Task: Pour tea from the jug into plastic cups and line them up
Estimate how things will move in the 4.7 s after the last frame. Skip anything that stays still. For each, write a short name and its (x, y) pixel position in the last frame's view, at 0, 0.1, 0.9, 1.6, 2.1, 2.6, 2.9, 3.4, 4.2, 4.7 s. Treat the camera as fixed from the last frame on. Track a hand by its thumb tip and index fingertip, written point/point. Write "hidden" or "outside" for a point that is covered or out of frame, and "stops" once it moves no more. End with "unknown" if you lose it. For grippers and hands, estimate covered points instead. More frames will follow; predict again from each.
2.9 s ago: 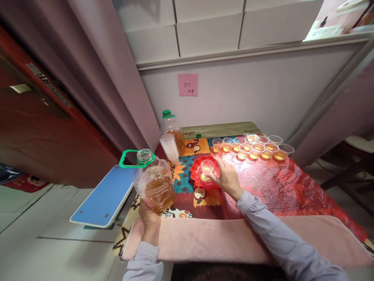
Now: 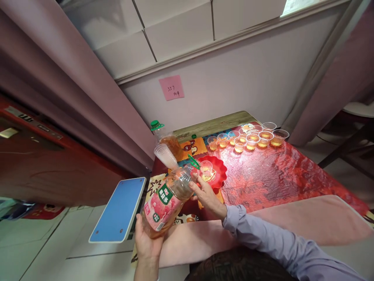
left hand: (142, 213)/(150, 201) (142, 212)/(150, 200) (143, 208)/(151, 198) (142, 206)/(151, 194) stops
right hand: (188, 182)/(187, 173) (189, 181)/(187, 175) (190, 178)/(187, 178) (192, 177)/(189, 176) stops

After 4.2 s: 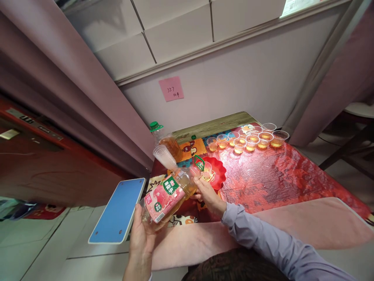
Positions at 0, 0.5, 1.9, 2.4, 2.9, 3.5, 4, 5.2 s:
left hand: (141, 205)/(149, 197) (141, 205)/(151, 197) (139, 206)/(148, 198) (139, 204)/(150, 196) (141, 203)/(151, 195) (147, 205)/(154, 195) (152, 205)/(161, 198) (155, 209)/(156, 203)
right hand: (192, 177)/(187, 180) (191, 176)/(188, 180) (191, 176)/(187, 181) (191, 176)/(187, 181) (192, 176)/(187, 180) (190, 177)/(188, 175) (171, 199)/(173, 175) (202, 174)/(203, 160)

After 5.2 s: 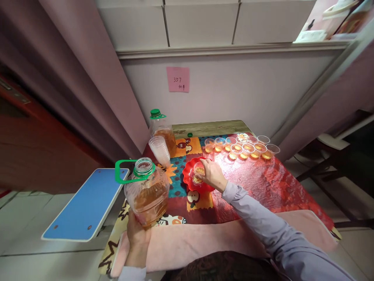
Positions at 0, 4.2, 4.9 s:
clear plastic cup: (199, 173) (223, 154) (223, 154)
right hand: (196, 174)/(199, 160) (204, 175)/(202, 175) (146, 201)/(156, 169)

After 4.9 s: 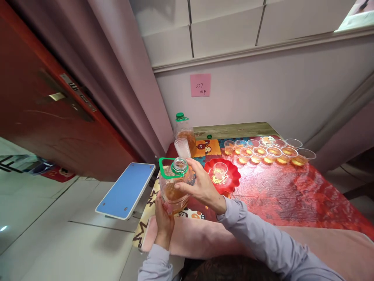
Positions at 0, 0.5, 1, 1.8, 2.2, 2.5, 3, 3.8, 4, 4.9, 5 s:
open tea jug with pink label and green handle: (175, 187) (184, 186) (182, 186) (180, 192) (182, 190) (182, 189) stops
left hand: (159, 195)/(166, 188) (166, 193)/(169, 187) (163, 191)/(168, 186) (148, 194)/(159, 189) (151, 191)/(161, 186) (152, 191)/(161, 185) (155, 186)/(162, 182) stops
right hand: (173, 187)/(180, 162) (199, 177)/(198, 169) (201, 177)/(201, 168) (209, 170)/(203, 177) (209, 168)/(207, 177) (210, 168)/(205, 176) (211, 166)/(204, 173) stops

